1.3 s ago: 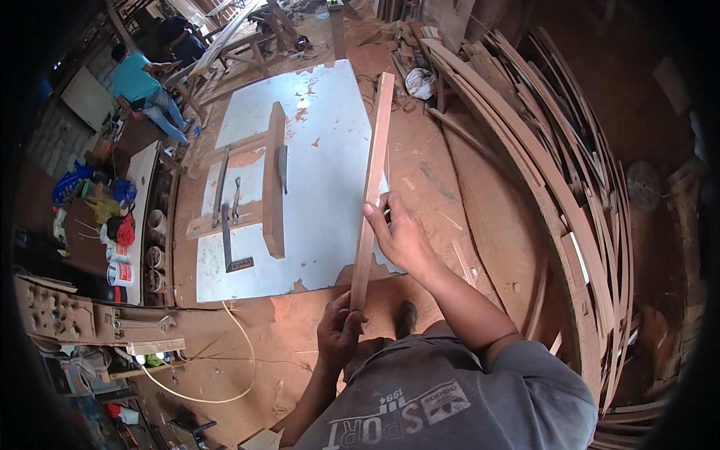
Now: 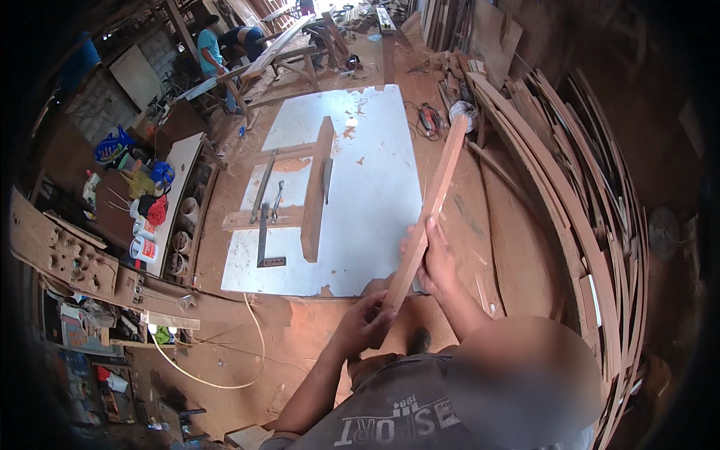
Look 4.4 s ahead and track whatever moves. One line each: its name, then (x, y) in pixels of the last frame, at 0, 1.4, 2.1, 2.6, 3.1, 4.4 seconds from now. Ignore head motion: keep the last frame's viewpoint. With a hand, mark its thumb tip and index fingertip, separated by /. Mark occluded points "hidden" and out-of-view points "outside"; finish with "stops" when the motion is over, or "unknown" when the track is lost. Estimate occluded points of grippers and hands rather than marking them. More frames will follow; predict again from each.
reddish wooden batten: (431, 211) (411, 213) (397, 247) (403, 244) (403, 253) (452, 209)
left hand: (390, 313)/(388, 293) (387, 288)/(405, 280) (383, 250)/(404, 245) (387, 247)/(407, 238) (389, 262)/(410, 263) (393, 332)/(409, 332)
right hand: (434, 218)/(418, 220) (418, 209)/(419, 192) (430, 252)/(421, 249) (451, 268)/(444, 268) (444, 268)/(435, 270) (465, 191)/(442, 218)

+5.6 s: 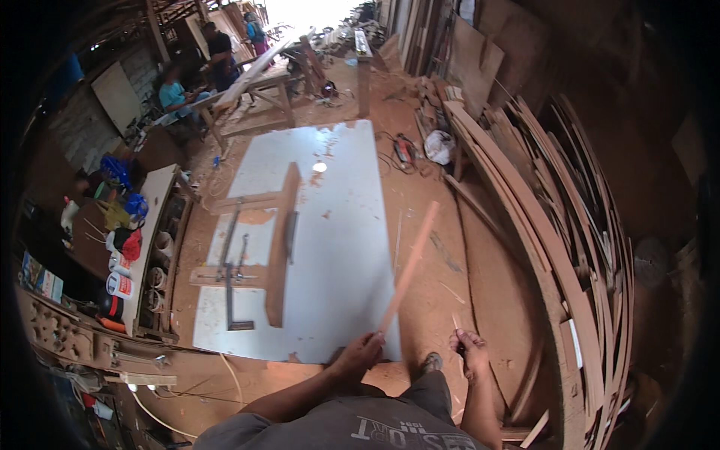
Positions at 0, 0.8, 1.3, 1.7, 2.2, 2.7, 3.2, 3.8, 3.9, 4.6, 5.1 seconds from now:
reddish wooden batten: (408, 273) (376, 301) (388, 300) (372, 292) (327, 280) (333, 266) (337, 288) (317, 319) (317, 321) (293, 334) (293, 330)
left hand: (382, 337)/(384, 348) (368, 340)/(389, 338) (386, 349)/(392, 362) (365, 365)/(375, 371) (322, 367)/(335, 369) (327, 360)/(341, 362) (332, 367)/(346, 371) (317, 392)/(329, 394) (318, 395)/(322, 395) (301, 392)/(291, 389) (301, 389)/(291, 385)
right hand: (461, 331)/(455, 333) (467, 334)/(462, 336) (405, 303)/(403, 318) (377, 264)/(374, 285) (336, 267)/(339, 285) (340, 258)/(341, 279) (339, 281)/(344, 302) (322, 318)/(329, 333) (322, 319)/(326, 332) (297, 327)/(303, 304) (297, 322)/(303, 301)

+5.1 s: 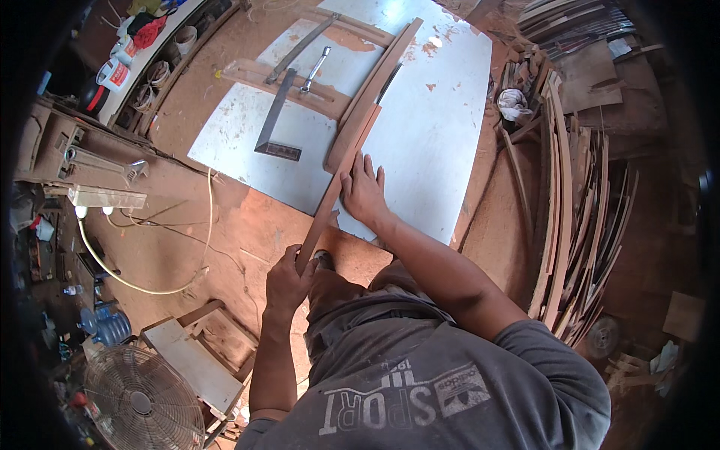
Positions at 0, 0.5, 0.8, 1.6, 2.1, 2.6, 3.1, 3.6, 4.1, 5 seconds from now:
reddish wooden batten: (339, 182) (338, 181) (339, 179) (349, 155) (350, 152) (356, 143) (350, 147) (349, 147) (355, 148) (360, 130)
left hand: (315, 259)/(301, 248) (314, 261)/(300, 242) (316, 257)/(301, 239) (319, 240)/(319, 221) (321, 229)/(322, 211) (327, 221)/(324, 201) outside outside/(519, 439) outside/(541, 426) (323, 205)/(321, 228)

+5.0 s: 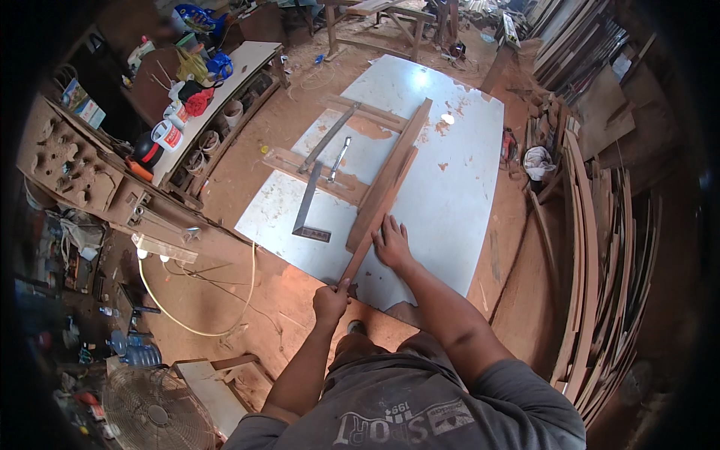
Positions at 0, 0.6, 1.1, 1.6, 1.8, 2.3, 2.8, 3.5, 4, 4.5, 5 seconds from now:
reddish wooden batten: (380, 214) (387, 203) (389, 198) (391, 189) (391, 188) (398, 178) (387, 164) (388, 176) (395, 175) (399, 174) (407, 147)
short thin wood slat: hidden hidden hidden hidden hidden hidden (596, 351) (609, 340) (571, 325) (609, 436) hidden
left hand: (348, 279)/(346, 299) (356, 264)/(354, 283) (352, 265)/(351, 256) (351, 259)/(357, 247) (346, 251)/(350, 244) (357, 245)/(350, 242) (336, 232)/(335, 227) (349, 237)/(348, 232) (353, 237)/(354, 233) (360, 236)/(349, 229) (344, 225)/(344, 215)
right hand: (374, 235)/(388, 215) (355, 287)/(374, 248) (359, 273)/(366, 246) (354, 261)/(359, 234) (358, 257)/(360, 243) (553, 360)/(545, 358) (597, 344)/(598, 348) (613, 350)/(608, 347) (597, 389)/(598, 378) (612, 431)/(612, 436) (566, 378)/(564, 378)

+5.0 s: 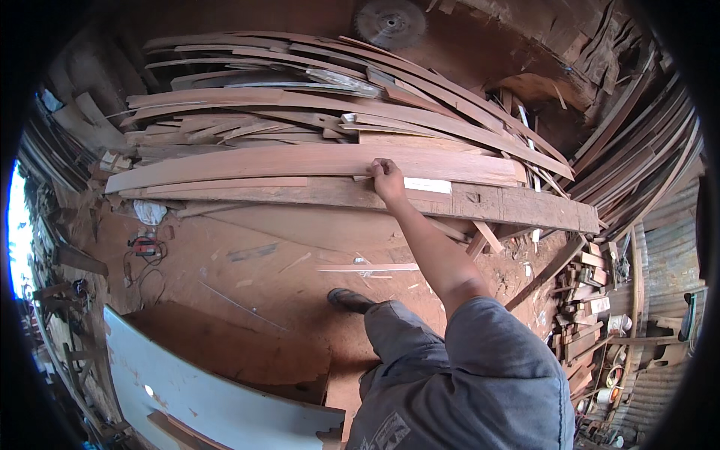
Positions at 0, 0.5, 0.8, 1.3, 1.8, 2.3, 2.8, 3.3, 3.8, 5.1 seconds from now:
reddish wooden batten: (197, 435) (196, 439) (195, 442) outside (227, 447) (227, 447) (229, 446) (227, 444) outside (227, 449)
long thin wooden stick: hidden (397, 89) (397, 76) (411, 83) hidden hidden hidden (195, 214) (176, 447) outside
left hand: outside outside outside outside outside outside outside outside outside/(276, 449) outside
right hand: (377, 163)/(377, 163) (414, 95)/(417, 96) (405, 79)/(409, 77) (409, 77)/(421, 76) (346, 110)/(354, 109) (327, 134)/(333, 132) (318, 130)/(319, 126) (195, 244)/(152, 183) unknown

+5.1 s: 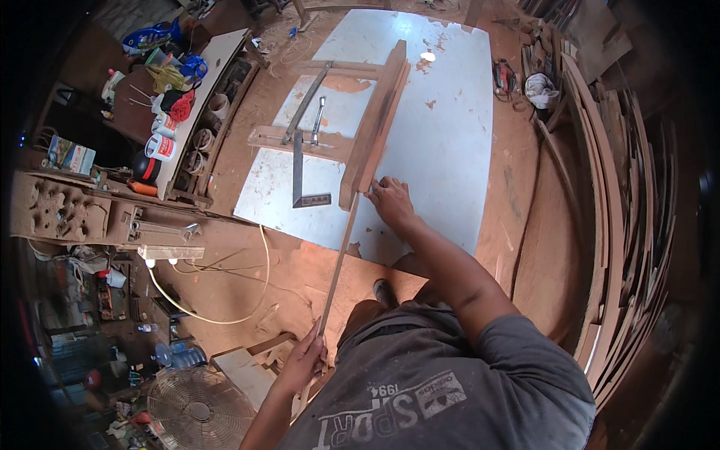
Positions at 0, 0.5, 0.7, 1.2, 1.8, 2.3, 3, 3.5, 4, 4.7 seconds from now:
reddish wooden batten: (385, 126) (387, 121) (386, 119) (388, 111) (391, 102) (412, 88) (417, 83) (427, 55) (445, 29) (420, 35)
long thin wooden stick: (331, 295) (327, 289) (328, 287) (334, 277) (346, 261) (346, 244) (335, 227) (328, 162) (390, 138) (458, 192)
narrow reddish wood offcut: hidden hidden hidden hidden hidden hidden hidden (402, 98) (427, 94) (459, 125)
left hand: (320, 340)/(321, 320) (318, 307)/(327, 307) (321, 303)/(326, 294) (330, 286)/(338, 284) (344, 264)/(350, 263) (344, 244)/(350, 246) (340, 212)/(345, 218) (336, 144)/(338, 155) (401, 118)/(398, 131) (470, 217)/(453, 215)
right hand: (369, 195)/(373, 182) (368, 189)/(372, 177) (369, 186)/(374, 172) (379, 178)/(377, 168) (382, 175)/(378, 164) (405, 208)/(404, 193) (407, 207)/(407, 194) (407, 212)/(408, 204) (443, 184)/(441, 178) (401, 71)/(400, 67)

